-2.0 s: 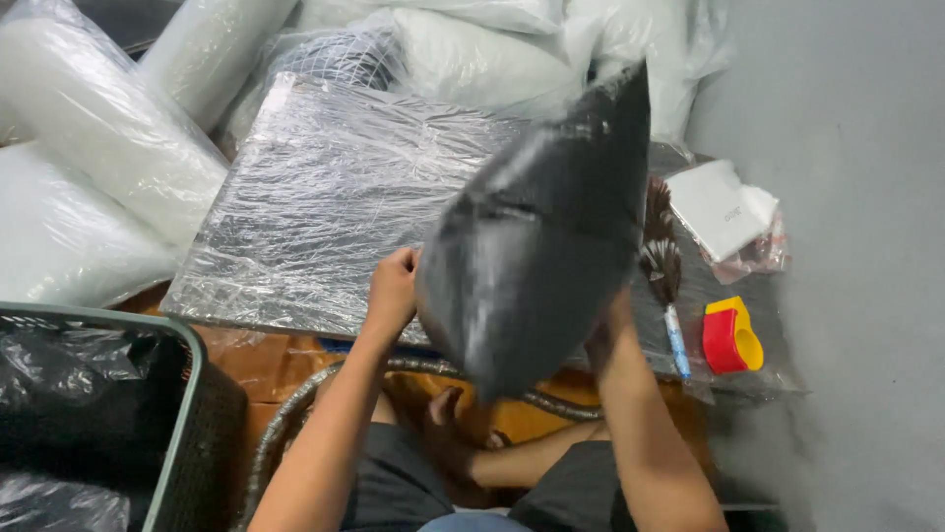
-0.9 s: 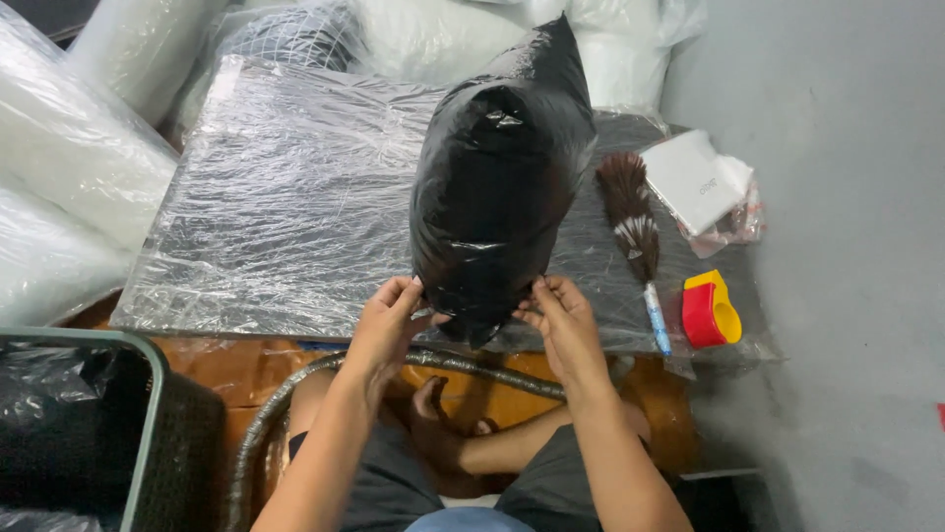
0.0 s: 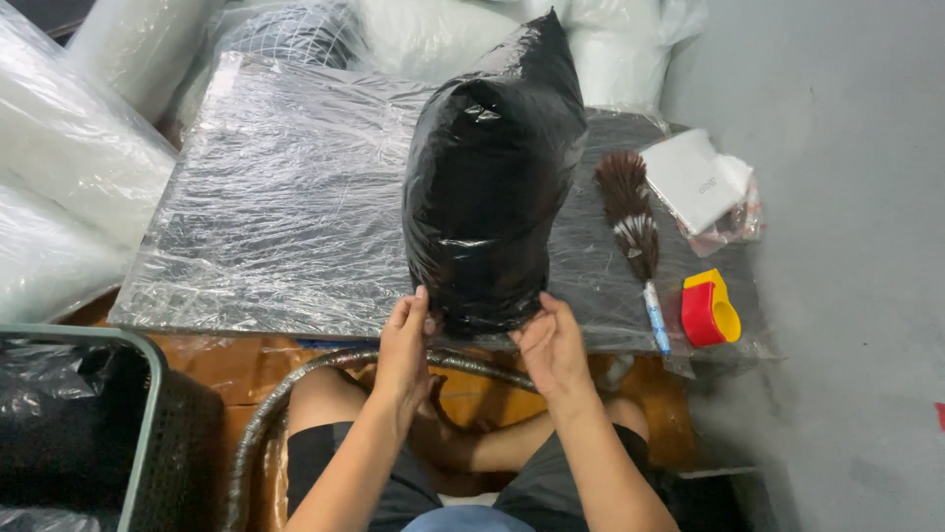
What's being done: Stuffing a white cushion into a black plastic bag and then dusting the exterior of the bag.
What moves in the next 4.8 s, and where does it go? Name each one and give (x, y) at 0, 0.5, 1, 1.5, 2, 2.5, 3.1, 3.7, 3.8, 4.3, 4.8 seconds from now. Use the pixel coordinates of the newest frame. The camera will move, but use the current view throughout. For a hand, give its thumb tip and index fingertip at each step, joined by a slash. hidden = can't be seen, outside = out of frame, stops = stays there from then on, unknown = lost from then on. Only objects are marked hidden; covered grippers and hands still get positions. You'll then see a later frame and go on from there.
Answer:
cushion in black plastic bag: (487, 185) (497, 191) (512, 212) (512, 221) (577, 341) (503, 335) (508, 349) (507, 354) (507, 357) (508, 353) (521, 356)
left hand: (422, 287)/(427, 308) (423, 293)/(430, 313) (418, 267)/(422, 285) (420, 274)/(420, 284) (455, 285)/(459, 272) (438, 301)/(438, 291) (456, 319)/(455, 314) (476, 332)/(477, 315) (481, 333)/(481, 319) (497, 310)/(492, 311) (513, 294)/(501, 295)
right hand: (538, 284)/(547, 317) (537, 290)/(534, 306) (551, 307)/(536, 300) (525, 313)/(548, 298) (549, 300)/(557, 283) (559, 294)/(562, 266) (550, 320)/(557, 321) (535, 336)/(537, 335) (533, 334)/(534, 326) (522, 313)/(520, 311) (541, 301)/(551, 299)

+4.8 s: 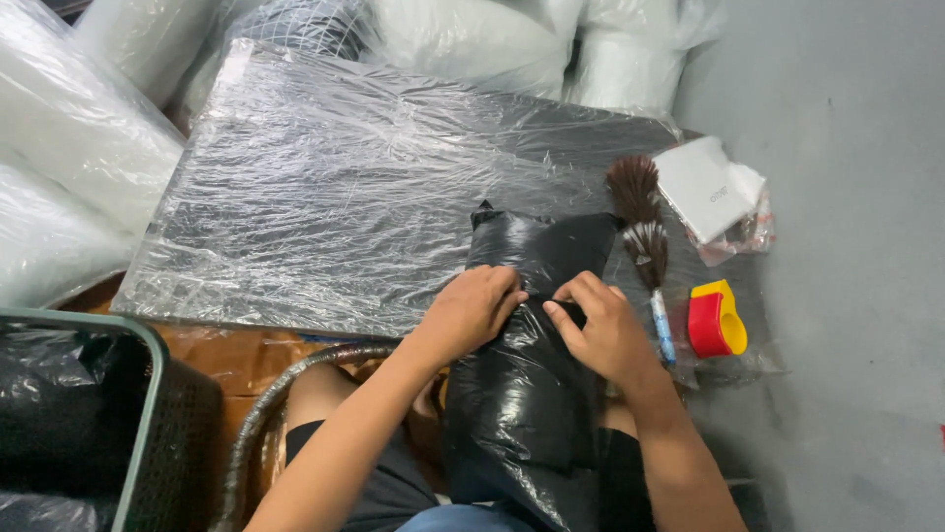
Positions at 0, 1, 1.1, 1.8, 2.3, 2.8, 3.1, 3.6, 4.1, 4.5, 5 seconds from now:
cushion in black plastic bag: (526, 362) (531, 359) (526, 356) (481, 330) (460, 330) (461, 331) (459, 336) (452, 351) (461, 365) (470, 349) (461, 290)
left hand: (521, 299)/(509, 299) (493, 260)/(481, 263) (478, 261)/(467, 267) (416, 280)/(415, 270) (436, 243)/(426, 250) (430, 241)/(417, 241) (420, 236)/(410, 236) (388, 242)/(382, 248) (474, 290)/(446, 226) (432, 248)/(407, 219) (372, 242)/(336, 249)
right hand: (549, 307)/(558, 305) (595, 265)/(592, 274) (610, 282)/(608, 277) (521, 264)/(530, 264) (511, 266)/(522, 265) (532, 264)/(533, 272) (528, 266)/(526, 261) (512, 256)/(517, 261) (479, 253)/(496, 265) (551, 287)/(534, 294) (559, 351)/(563, 321)

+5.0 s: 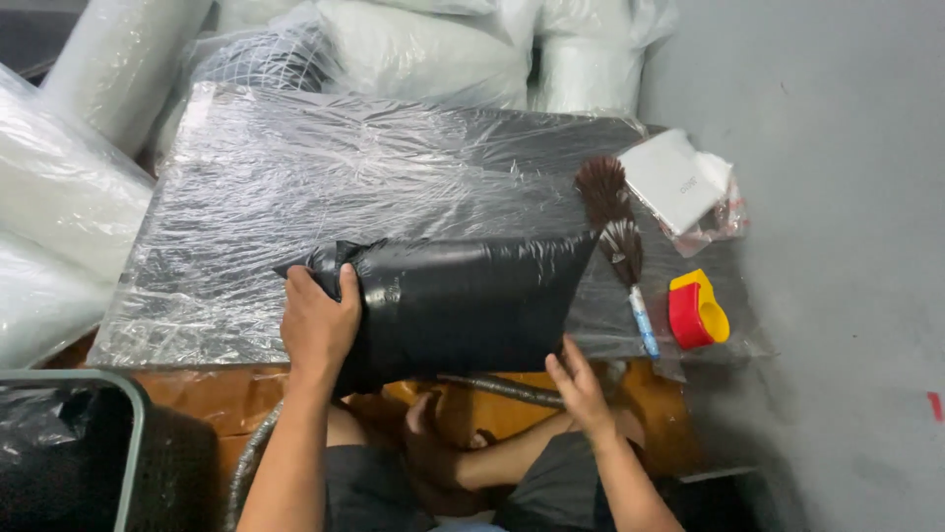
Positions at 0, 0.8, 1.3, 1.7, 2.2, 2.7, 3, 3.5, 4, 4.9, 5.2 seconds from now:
cushion in black plastic bag: (443, 307) (424, 279) (425, 265) (424, 262) (420, 265) (426, 280) (421, 271) (405, 246) (402, 238) (420, 334) (445, 299)
brown feather duster: (622, 247) (620, 262) (436, 335) (437, 320) (496, 281) (616, 253) (455, 327) (561, 265) (460, 296) (592, 226) (674, 135)
left hand: (347, 269)/(314, 279) (370, 255)/(351, 234) (343, 261)/(335, 239) (334, 262)/(333, 239) (334, 269)/(331, 244) (377, 301)/(360, 266) (352, 280)/(330, 246) (434, 324)/(331, 287) (384, 296)/(330, 255) (375, 439)/(341, 384) (365, 297)/(310, 255)
right hand: (547, 358)/(550, 327) (623, 324)/(614, 330) (493, 453)/(488, 408) (507, 428)/(503, 385) (553, 376)/(555, 341) (612, 353)/(620, 329) (533, 414)/(532, 372) (551, 371)/(546, 368) (491, 413)/(498, 389) (569, 302)/(559, 304) (605, 255)/(609, 246)

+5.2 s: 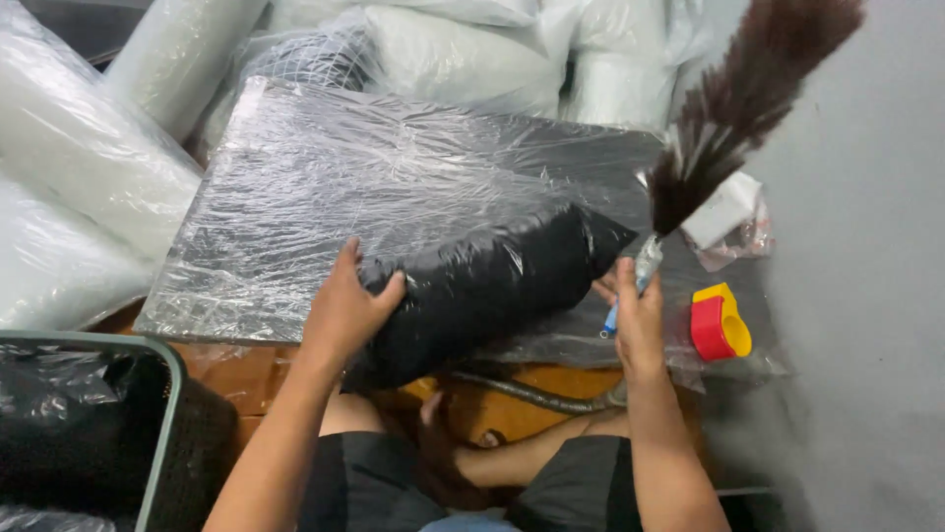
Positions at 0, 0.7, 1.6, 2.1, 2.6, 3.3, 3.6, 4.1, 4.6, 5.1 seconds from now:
cushion in black plastic bag: (472, 291) (460, 266) (458, 250) (448, 240) (470, 251) (450, 250) (449, 250) (453, 254) stops
brown feather duster: (701, 148) (591, 281) (587, 250) (623, 263) stops
left hand: (400, 282)/(352, 241) (393, 237)/(384, 228) (409, 275)/(404, 248) (421, 289)/(353, 250) (456, 318)/(424, 296) (434, 248)/(437, 235) (448, 255)/(445, 230) (468, 270)/(466, 240) (471, 266)/(466, 251) (479, 269)/(468, 254)
right hand: (629, 260)/(634, 254) (564, 398)/(578, 364) (558, 357)/(565, 364) (602, 324)/(631, 308) (520, 287)/(526, 285) (487, 267)/(488, 265) (499, 265)/(503, 266) (511, 275)/(512, 273) (516, 279)/(503, 274) (510, 282)/(519, 267)

